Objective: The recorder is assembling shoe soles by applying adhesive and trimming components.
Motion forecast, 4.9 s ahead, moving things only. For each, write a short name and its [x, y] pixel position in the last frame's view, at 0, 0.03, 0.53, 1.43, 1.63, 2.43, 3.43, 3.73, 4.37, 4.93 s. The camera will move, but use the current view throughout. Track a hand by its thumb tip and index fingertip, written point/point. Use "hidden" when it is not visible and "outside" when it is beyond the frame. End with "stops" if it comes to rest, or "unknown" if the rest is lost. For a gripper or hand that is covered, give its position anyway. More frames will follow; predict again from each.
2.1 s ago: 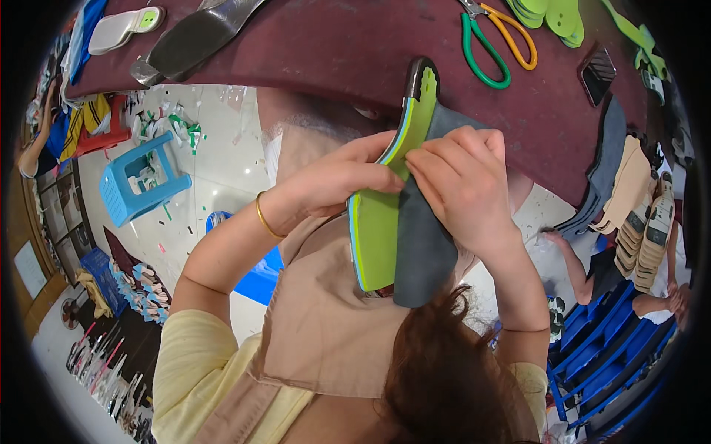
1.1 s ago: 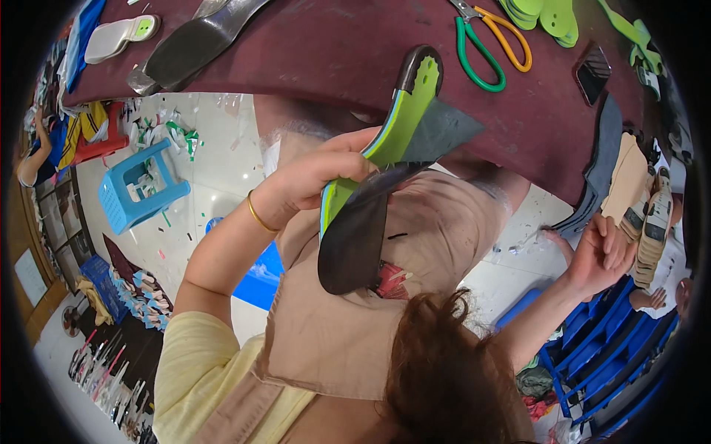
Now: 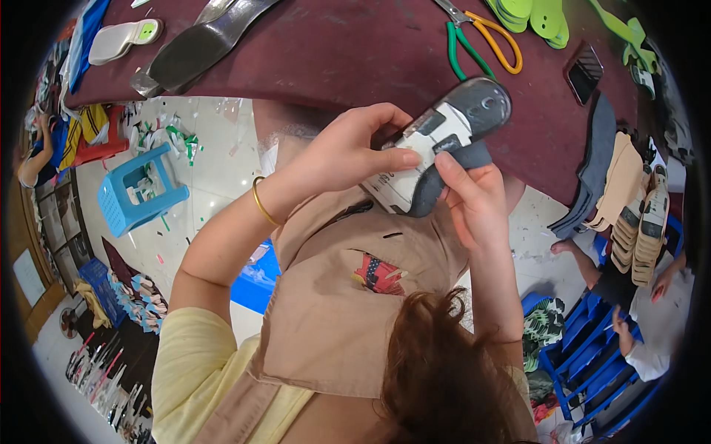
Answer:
green and white insole with dark metallic leather cover: [435, 147] [437, 150] [434, 161] [449, 85] [454, 91] [455, 126] [439, 150] [435, 156] [460, 142] [475, 122]
left hand: [416, 155]/[413, 136] [417, 152]/[415, 136] [424, 135]/[413, 132] [441, 114]/[441, 95] [437, 119]/[434, 99] [450, 41]/[474, 76] [441, 99]/[445, 94] [437, 108]/[439, 105] outside [421, 79]/[427, 82]
right hand: [447, 155]/[435, 139] [447, 155]/[437, 139] [493, 163]/[472, 129] [452, 131]/[459, 101] [451, 141]/[456, 110] [458, 180]/[457, 147] [448, 192]/[451, 169] [449, 200]/[449, 175] [460, 193]/[461, 162] [500, 148]/[480, 115]

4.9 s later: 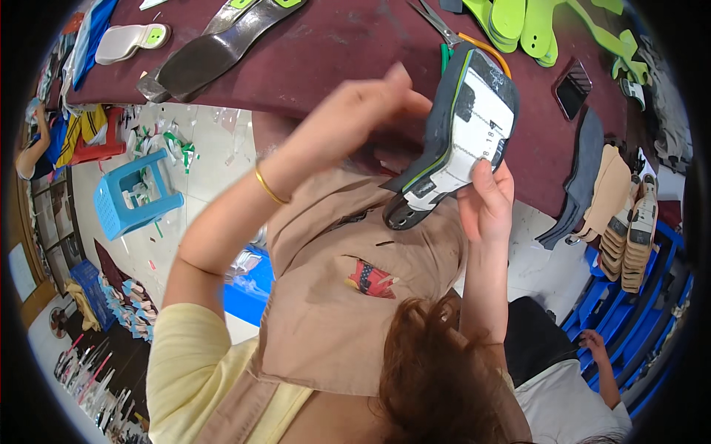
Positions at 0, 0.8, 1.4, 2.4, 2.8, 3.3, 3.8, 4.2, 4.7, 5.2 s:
green and white insole with dark metallic leather cover: [463, 139] [438, 156] [431, 151] [444, 148] [448, 143] [442, 157] [444, 153] [445, 156] [436, 161] [427, 162]
left hand: [414, 100]/[420, 102] [436, 159]/[451, 137] [437, 164]/[445, 157] [427, 130]/[423, 162] [434, 129]/[434, 157] [428, 136]/[426, 151] [429, 156]/[412, 151] [435, 147]/[424, 148] [431, 136]/[422, 150] [428, 170]/[408, 155]
right hand: [486, 163]/[469, 132] [470, 174]/[438, 138] [455, 158]/[435, 132] [454, 171]/[449, 142] [448, 151]/[450, 137] [458, 158]/[444, 142] [456, 151]/[447, 143] [456, 147]/[446, 140] [470, 147]/[445, 139] [452, 146]/[432, 139]

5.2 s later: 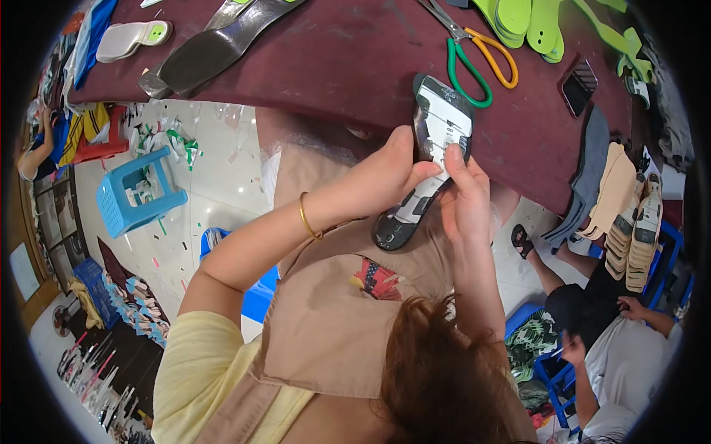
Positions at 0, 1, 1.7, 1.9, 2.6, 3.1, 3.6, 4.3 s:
green and white insole with dark metallic leather cover: [433, 158] [463, 160] [498, 160] [494, 160] [496, 111] [481, 125] [473, 125] [441, 142]
left hand: [435, 167]/[414, 151] [417, 179]/[414, 172] [438, 237]/[441, 200] [422, 156]/[437, 178] [449, 190]/[434, 139] [414, 135]/[445, 177] [441, 198]/[445, 191] [430, 154]/[443, 185]
right hand: [459, 142]/[439, 135] [480, 131]/[466, 114] [517, 139]/[507, 115] [523, 144]/[497, 115] [522, 139]/[481, 96] [479, 118]/[445, 108] [467, 119]/[437, 113] [430, 131]/[441, 114]

